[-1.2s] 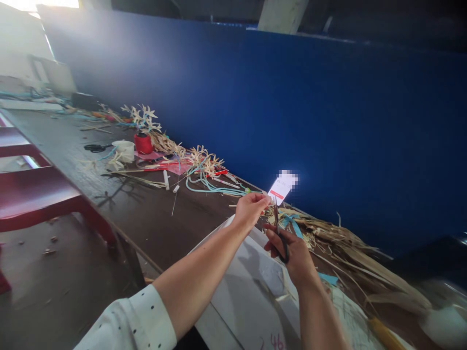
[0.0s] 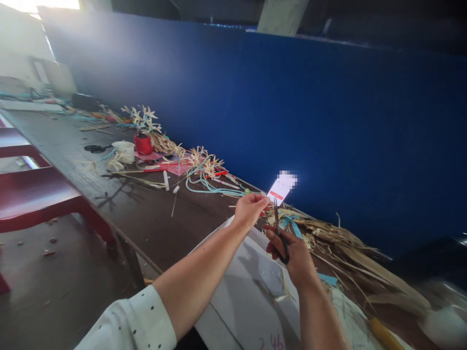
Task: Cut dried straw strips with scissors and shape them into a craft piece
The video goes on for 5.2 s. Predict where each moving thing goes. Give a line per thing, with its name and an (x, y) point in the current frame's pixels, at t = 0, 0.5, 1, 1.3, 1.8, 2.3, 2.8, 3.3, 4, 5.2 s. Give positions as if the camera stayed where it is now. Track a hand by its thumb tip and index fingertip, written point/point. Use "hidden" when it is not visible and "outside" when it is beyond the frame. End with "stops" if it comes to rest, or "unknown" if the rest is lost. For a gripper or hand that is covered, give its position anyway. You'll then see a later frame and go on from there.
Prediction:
black-handled scissors: (278, 231) (278, 231) (287, 230) (290, 230) (307, 230) (310, 232) (315, 233) (281, 231) (280, 230) (309, 231)
small dried straw strip: (271, 201) (271, 201) (271, 201) (273, 201) (280, 209) (290, 228) (290, 229) (278, 210) (278, 211) (287, 227)
left hand: (270, 197)/(270, 202) (271, 198)/(269, 202) (272, 197)/(271, 200) (274, 198)/(271, 200) (282, 206)/(276, 206) (290, 225)/(285, 224) (290, 227)/(286, 228) (279, 207)/(276, 210) (279, 209)/(276, 212) (289, 226)/(286, 227)
right hand: (267, 233)/(264, 228) (267, 233)/(264, 230) (275, 227)/(272, 226) (279, 225)/(277, 224) (291, 224)/(299, 214) (295, 226)/(304, 215) (301, 226)/(307, 217) (273, 228)/(268, 223) (269, 230)/(268, 223) (295, 225)/(300, 217)

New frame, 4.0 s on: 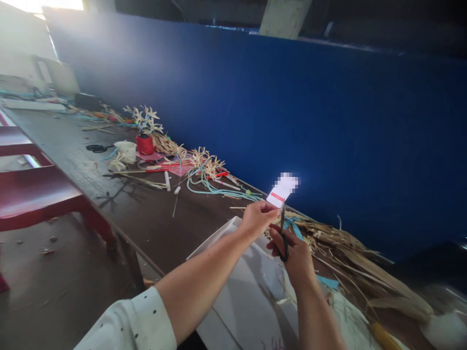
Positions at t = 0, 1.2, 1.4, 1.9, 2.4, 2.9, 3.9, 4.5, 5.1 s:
black-handled scissors: (282, 232) (311, 234) (311, 234) (307, 235) (308, 235) (307, 234) (281, 235) (283, 235) (307, 234)
small dried straw strip: (279, 213) (289, 229) (289, 229) (290, 225) (293, 226) (290, 225) (277, 211) (279, 212) (288, 229)
left hand: (280, 211)/(278, 214) (291, 228)/(287, 229) (291, 226)/(286, 227) (294, 223)/(288, 223) (294, 223)/(289, 224) (292, 222)/(288, 224) (277, 210)/(275, 215) (279, 209)/(277, 216) (290, 232)/(287, 233)
right hand: (270, 232)/(269, 225) (297, 228)/(301, 219) (296, 228)/(302, 219) (292, 228)/(298, 219) (293, 227)/(300, 219) (294, 228)/(299, 219) (268, 237)/(269, 227) (272, 233)/(271, 227) (292, 229)/(299, 218)

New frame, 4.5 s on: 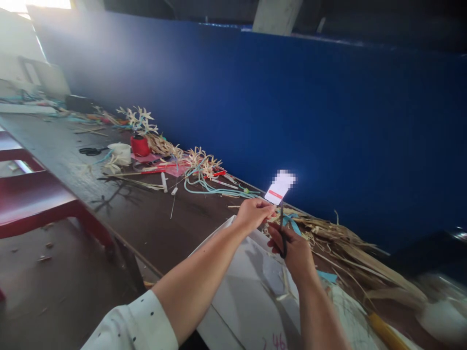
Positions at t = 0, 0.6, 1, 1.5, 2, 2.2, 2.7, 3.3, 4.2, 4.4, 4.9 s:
black-handled scissors: (282, 231) (305, 229) (306, 230) (306, 229) (276, 232) (277, 232) (277, 232) (303, 229) (310, 230) stops
small dried straw strip: (277, 209) (286, 226) (284, 223) (283, 217) (272, 202) (272, 203) (272, 204) (278, 212) (289, 234) stops
left hand: (277, 206)/(275, 213) (288, 229)/(286, 230) (286, 221)/(280, 223) (285, 212)/(280, 216) (271, 199)/(269, 203) (271, 199)/(268, 204) (271, 199)/(268, 204) (280, 212)/(276, 215) (289, 233)/(285, 233) stops
right hand: (270, 230)/(269, 224) (290, 226)/(296, 214) (291, 225)/(297, 216) (290, 225)/(296, 215) (265, 235)/(264, 225) (266, 234)/(264, 226) (267, 233)/(264, 229) (287, 225)/(291, 213) (295, 225)/(299, 216) stops

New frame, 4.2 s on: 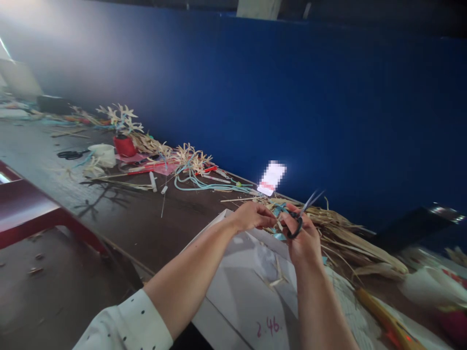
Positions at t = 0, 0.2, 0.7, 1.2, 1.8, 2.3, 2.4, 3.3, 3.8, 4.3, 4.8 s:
black-handled scissors: (298, 217) (298, 217) (296, 216) (279, 219) (267, 220) (267, 220) (266, 220) (267, 220) (269, 220) (296, 216) (298, 216)
small dried straw strip: (279, 223) (278, 222) (278, 222) (265, 198) (263, 196) (262, 196) (262, 196) (262, 196) (264, 196) (276, 210) (279, 218)
left hand: (278, 221)/(276, 222) (278, 222)/(276, 224) (278, 221)/(276, 224) (265, 199)/(264, 203) (262, 195)/(261, 198) (263, 194)/(262, 198) (263, 194)/(261, 198) (263, 195)/(262, 199) (264, 196)/(262, 200) (279, 213)/(275, 215) (280, 219)/(276, 218)
right hand: (284, 213)/(289, 204) (282, 213)/(288, 204) (281, 212)/(287, 204) (267, 218)/(266, 211) (258, 221)/(254, 217) (256, 222)/(254, 217) (256, 222)/(254, 217) (256, 222)/(255, 218) (258, 221)/(258, 218) (282, 212)/(287, 202) (283, 212)/(288, 204)

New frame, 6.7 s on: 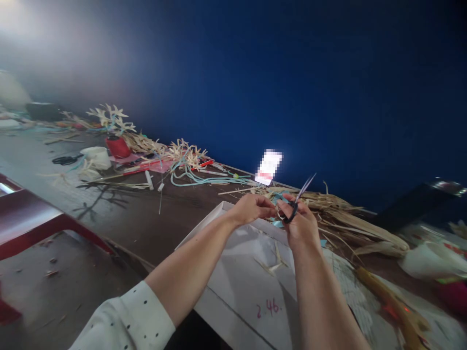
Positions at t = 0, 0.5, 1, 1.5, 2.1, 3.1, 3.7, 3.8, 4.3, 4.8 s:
black-handled scissors: (295, 202) (299, 204) (305, 207) (302, 209) (295, 207) (307, 207) (300, 204) (292, 206) (266, 203) (242, 191)
small dried straw strip: (278, 211) (278, 211) (279, 210) (273, 195) (271, 194) hidden hidden hidden hidden hidden
left hand: (279, 212)/(274, 212) (279, 207)/(274, 211) (278, 206)/(273, 210) (272, 200)/(270, 198) (271, 197)/(269, 196) (266, 226)/(263, 228) (261, 227)/(265, 225) (265, 214)/(264, 217) (271, 201)/(271, 197) (245, 181)/(244, 185)
right hand: (279, 200)/(284, 194) (283, 199)/(288, 195) (293, 196)/(296, 200) (288, 200)/(295, 202) (281, 205)/(287, 202) (295, 197)/(297, 199) (286, 198)/(289, 199) (279, 201)/(286, 199) (262, 212)/(267, 197) (280, 202)/(281, 192)

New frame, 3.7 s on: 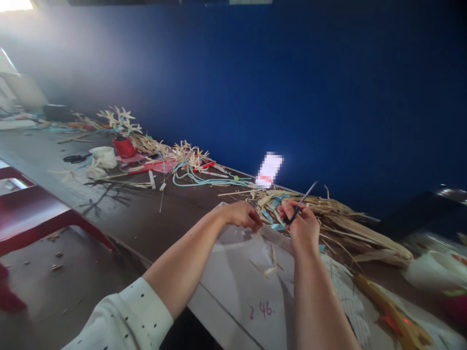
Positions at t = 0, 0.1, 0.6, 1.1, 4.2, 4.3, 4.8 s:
black-handled scissors: (297, 208) (289, 209) (263, 206) (241, 193) hidden hidden hidden
left hand: (258, 229)/(262, 227) (262, 216)/(261, 220) (268, 203)/(269, 200) (243, 183)/(243, 187) (224, 177)/(225, 171) (218, 175)/(220, 168) (214, 175)/(215, 167)
right hand: (283, 202)/(287, 202) (276, 204)/(284, 202) (260, 214)/(265, 200) (276, 205)/(279, 195) unknown

